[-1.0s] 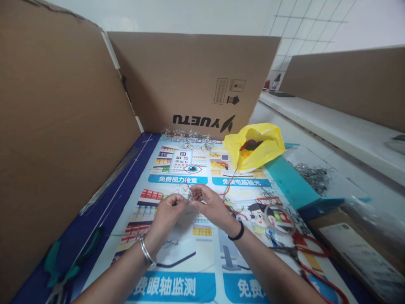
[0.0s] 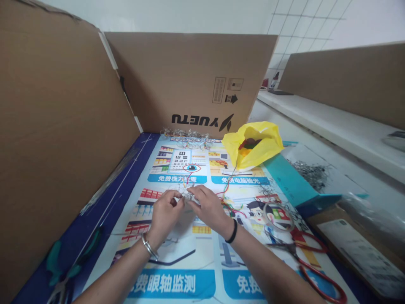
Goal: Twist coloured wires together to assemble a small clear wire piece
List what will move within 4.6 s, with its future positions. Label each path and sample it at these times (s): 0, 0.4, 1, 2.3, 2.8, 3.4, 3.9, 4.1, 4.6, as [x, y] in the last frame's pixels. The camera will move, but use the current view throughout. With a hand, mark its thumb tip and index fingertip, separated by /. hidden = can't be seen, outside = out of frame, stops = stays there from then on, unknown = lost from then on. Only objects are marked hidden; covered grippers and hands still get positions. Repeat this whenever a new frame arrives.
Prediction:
small clear wire piece: [186, 196] [184, 195] [179, 190] [185, 195] stops
short green wire: hidden hidden hidden [220, 213] [228, 209] [220, 213] [187, 199] stops
left hand: [182, 198]/[182, 199] [183, 197]/[179, 194] [175, 191]/[171, 192] [180, 197]/[180, 198] [180, 198]/[180, 197] [181, 197]/[181, 198] [179, 196]/[179, 198] [180, 196]/[179, 198] [183, 201]/[183, 202]
right hand: [189, 201]/[186, 191] [189, 201]/[184, 190] [210, 186]/[207, 187] [226, 209]/[225, 213] [231, 202]/[229, 203] [216, 201]/[217, 199] [189, 200]/[184, 201] [189, 199]/[184, 196] [191, 200]/[186, 197]

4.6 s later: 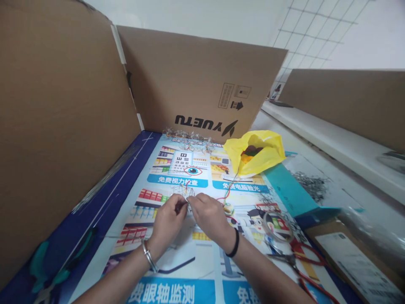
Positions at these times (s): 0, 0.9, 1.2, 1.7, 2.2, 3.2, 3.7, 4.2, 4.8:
small clear wire piece: [188, 199] [190, 208] [189, 206] [189, 205] [188, 206] [188, 209] [186, 210] stops
left hand: [185, 205]/[185, 206] [184, 205]/[188, 204] [183, 203]/[188, 201] [184, 205]/[189, 205] [181, 206]/[186, 207] [179, 207]/[180, 215] [185, 197]/[182, 207] [185, 203]/[186, 206] [185, 206]/[185, 210]

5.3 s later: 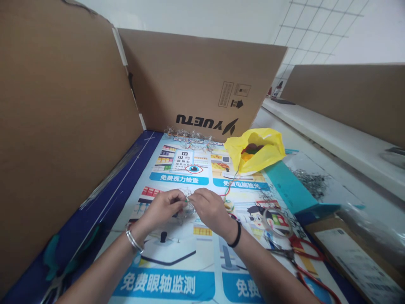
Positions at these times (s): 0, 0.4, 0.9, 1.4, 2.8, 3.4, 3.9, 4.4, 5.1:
right hand: [194, 201]/[189, 200] [190, 202]/[187, 200] [191, 202]/[189, 205] [193, 200]/[190, 205] [190, 209]/[194, 215] [196, 205]/[193, 206] [196, 205]/[192, 208] [194, 204]/[192, 209] [192, 205]/[192, 208]

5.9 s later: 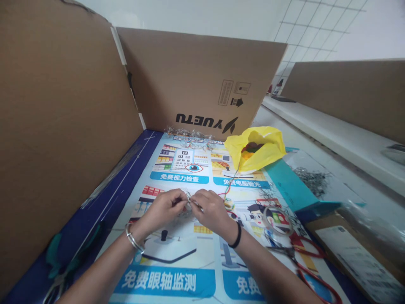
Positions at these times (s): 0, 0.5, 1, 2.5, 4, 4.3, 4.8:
short green wire: [189, 199] [188, 201] [188, 203] [188, 207] stops

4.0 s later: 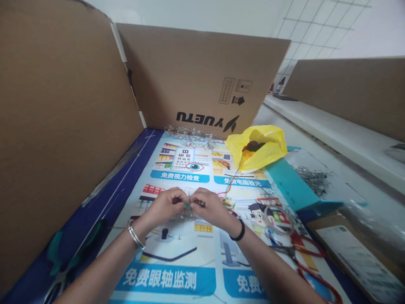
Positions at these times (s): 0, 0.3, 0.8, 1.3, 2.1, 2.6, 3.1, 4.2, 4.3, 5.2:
left hand: [182, 206]/[187, 205] [183, 205]/[186, 205] [183, 206]/[187, 205] [183, 206]/[187, 206] [185, 206]/[188, 204] [186, 201]/[186, 205] [176, 197]/[176, 201] [189, 198]/[187, 206] stops
right hand: [195, 205]/[191, 208] [193, 206]/[189, 204] [194, 206]/[191, 204] [192, 207]/[191, 210] [193, 207]/[192, 209] [194, 207]/[191, 209] [201, 200]/[198, 202] [196, 199]/[194, 204] stops

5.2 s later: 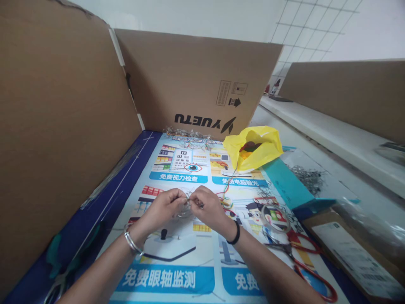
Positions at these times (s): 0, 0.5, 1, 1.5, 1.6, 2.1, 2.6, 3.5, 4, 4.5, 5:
small clear wire piece: [186, 208] [188, 201] [188, 199] [187, 200] [187, 199] [187, 207] stops
left hand: [187, 198]/[184, 205] [184, 203]/[187, 204] stops

